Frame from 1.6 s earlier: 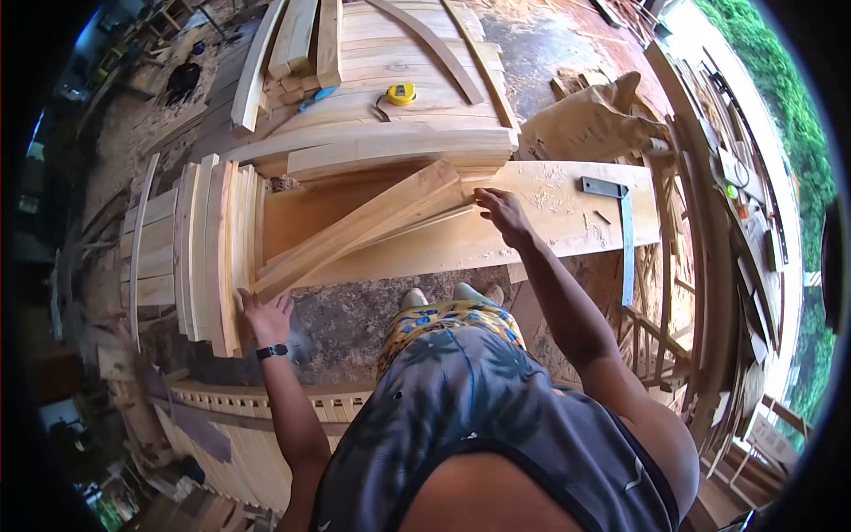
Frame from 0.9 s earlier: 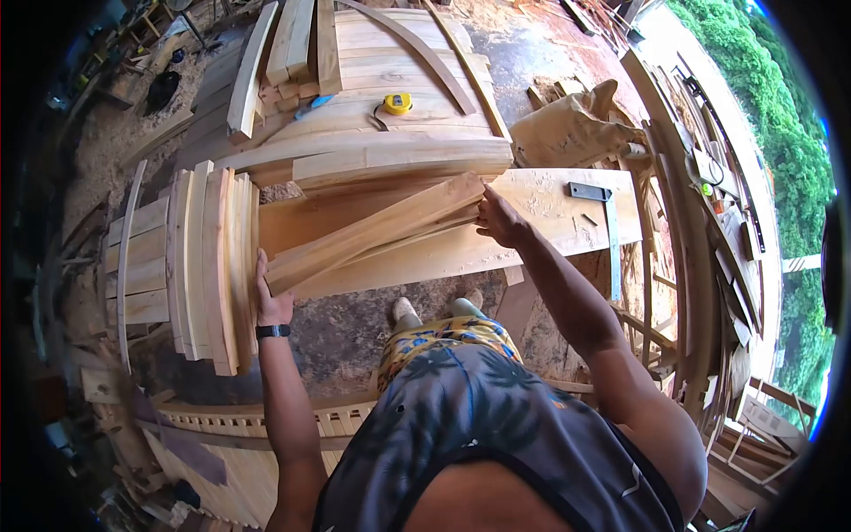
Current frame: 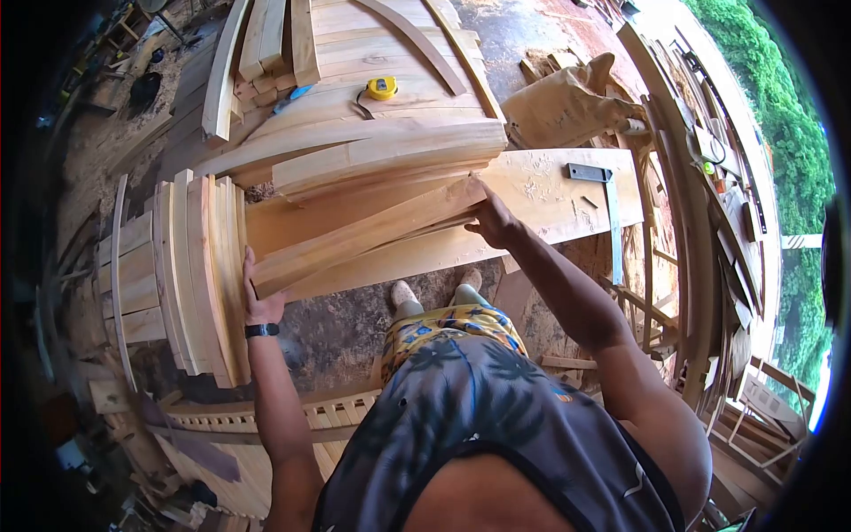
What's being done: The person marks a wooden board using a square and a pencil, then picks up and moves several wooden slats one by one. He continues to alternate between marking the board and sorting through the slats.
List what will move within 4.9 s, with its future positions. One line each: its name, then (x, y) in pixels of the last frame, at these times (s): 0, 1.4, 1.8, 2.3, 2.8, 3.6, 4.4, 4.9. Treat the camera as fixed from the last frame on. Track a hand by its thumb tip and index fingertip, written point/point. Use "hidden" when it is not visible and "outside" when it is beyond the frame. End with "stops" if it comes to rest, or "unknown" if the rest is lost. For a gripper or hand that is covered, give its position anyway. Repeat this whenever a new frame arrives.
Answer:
stack of wooden slats: (370, 241) (600, 261) (578, 253) (589, 227) (591, 225) (540, 223) (533, 222) (570, 216)
left hand: (242, 253)/(269, 240) (560, 158)/(552, 168) (519, 141)/(511, 162) (574, 231)/(558, 213) (559, 169)/(567, 180) (539, 176)/(550, 196) (528, 177)/(535, 199) (617, 188)/(596, 164)
right hand: (472, 174)/(455, 180) (642, 316)/(622, 303) (626, 322)/(608, 311) (569, 291)/(536, 297) (600, 200)/(565, 194) (556, 213)/(526, 202) (542, 217)/(518, 213) (600, 204)/(596, 195)

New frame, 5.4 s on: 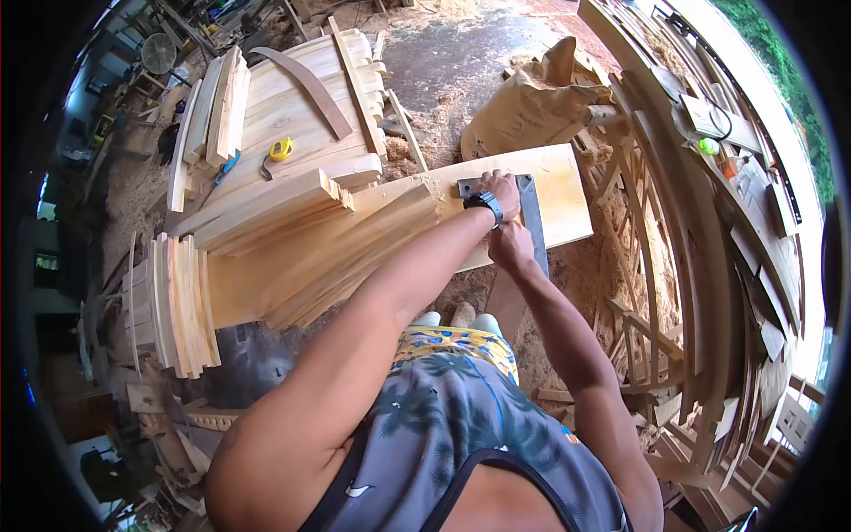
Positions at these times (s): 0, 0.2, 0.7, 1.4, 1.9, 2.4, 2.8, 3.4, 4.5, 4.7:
metal try square: (529, 207) (529, 209) (554, 226) (418, 230) stops
short pencil: hidden hidden hidden hidden (468, 225) (429, 194) (435, 195) (427, 189) (416, 192) hidden
left hand: (509, 194)/(505, 180) (504, 180)/(501, 174) (528, 185)/(523, 178) (375, 209)/(367, 182) (374, 207)/(364, 185) stops
right hand: (499, 235)/(492, 219) (545, 264)/(537, 236) (573, 279)/(564, 279) (468, 292)/(468, 277) (469, 225)/(469, 216) (438, 192)/(438, 190) (447, 191)/(442, 190) (433, 188)/(430, 183) (426, 192)/(423, 190) (461, 231)/(456, 231)

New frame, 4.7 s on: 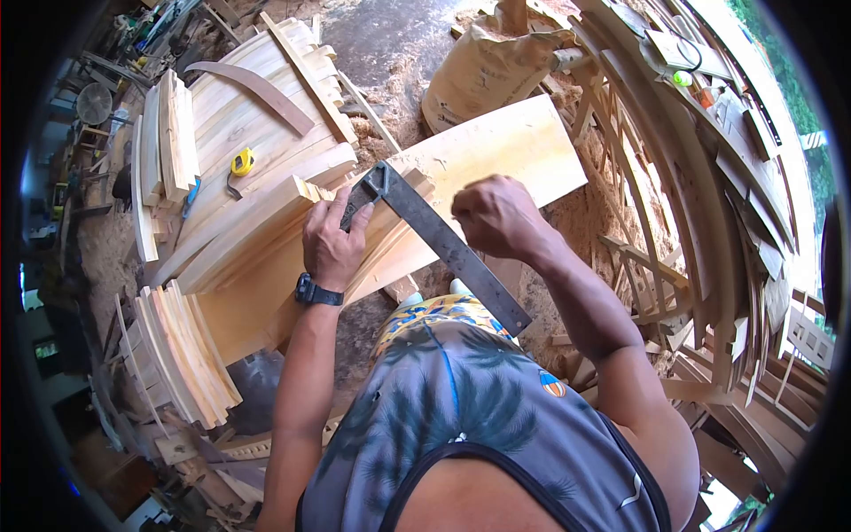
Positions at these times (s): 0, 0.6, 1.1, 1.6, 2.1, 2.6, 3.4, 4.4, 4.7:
metal try square: (416, 214) (423, 196) (492, 69) (456, 81) (473, 114) (419, 201) (415, 212) stops
short pencil: hidden hidden hidden hidden hidden hidden (444, 188) (404, 178) hidden
wooden slat: hidden (303, 292) (218, 307) (218, 337) (205, 327) (217, 346) stops
left hand: (368, 206)/(347, 185) (343, 268)/(306, 249) (241, 345)/(212, 344) (244, 355)/(226, 354) (216, 333)/(202, 333) (296, 230)/(275, 211) (371, 206)/(353, 183) stops
right hand: (469, 211)/(462, 212) (474, 250)/(475, 257) (536, 156)/(529, 158) (499, 162)/(500, 173) (513, 197)/(511, 209) (462, 256)/(467, 257) (459, 194)/(445, 184) (428, 187)/(409, 175) (437, 191)/(438, 196)

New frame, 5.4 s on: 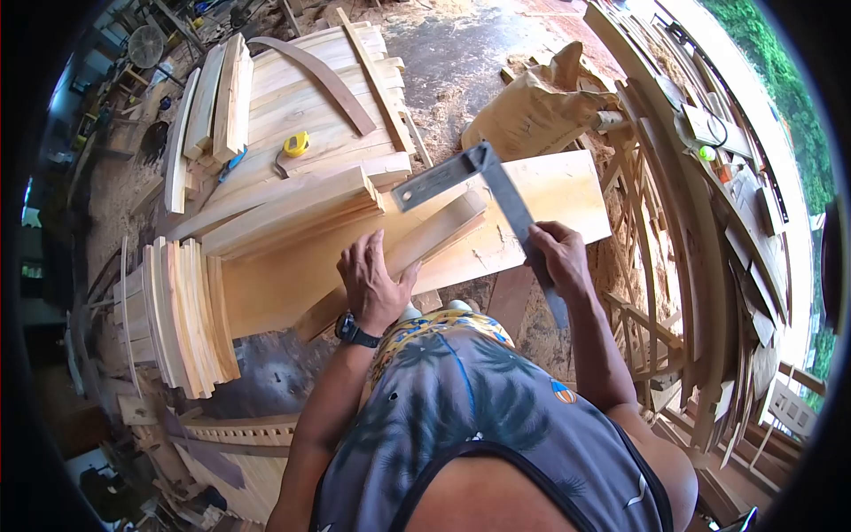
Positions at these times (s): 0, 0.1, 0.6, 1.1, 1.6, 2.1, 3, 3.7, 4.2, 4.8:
metal try square: (507, 197) (526, 180) (558, 151) (549, 157) (520, 205) (461, 231) (468, 232) (465, 230) (465, 228) (551, 162)
short pencil: hidden hidden hidden hidden hidden hidden (491, 212) (469, 205) hidden hidden
wooden slat: (396, 259) (396, 259) (201, 301) (217, 292) (221, 317) stops
wooden slat: hidden hidden (411, 256) (411, 256) (411, 256) (411, 256) (411, 256) (411, 256) (411, 256) (344, 266)
left hand: (409, 257)/(385, 233) (398, 272)/(376, 250) (216, 338)/(192, 336) (223, 307)/(213, 308) (218, 268)/(205, 265) (423, 223)/(403, 199) (425, 223)/(411, 198) (426, 224)/(412, 198) (424, 225)/(409, 199) (312, 306)/(282, 293)
right hand: (531, 223)/(528, 227) (546, 209)/(542, 209) (574, 195)/(568, 196) (570, 205)/(564, 209) (535, 247)/(535, 243) (492, 264)/(495, 261) (504, 217)/(490, 207) (485, 212)/(477, 212) (496, 249)/(493, 257) (559, 200)/(557, 196)

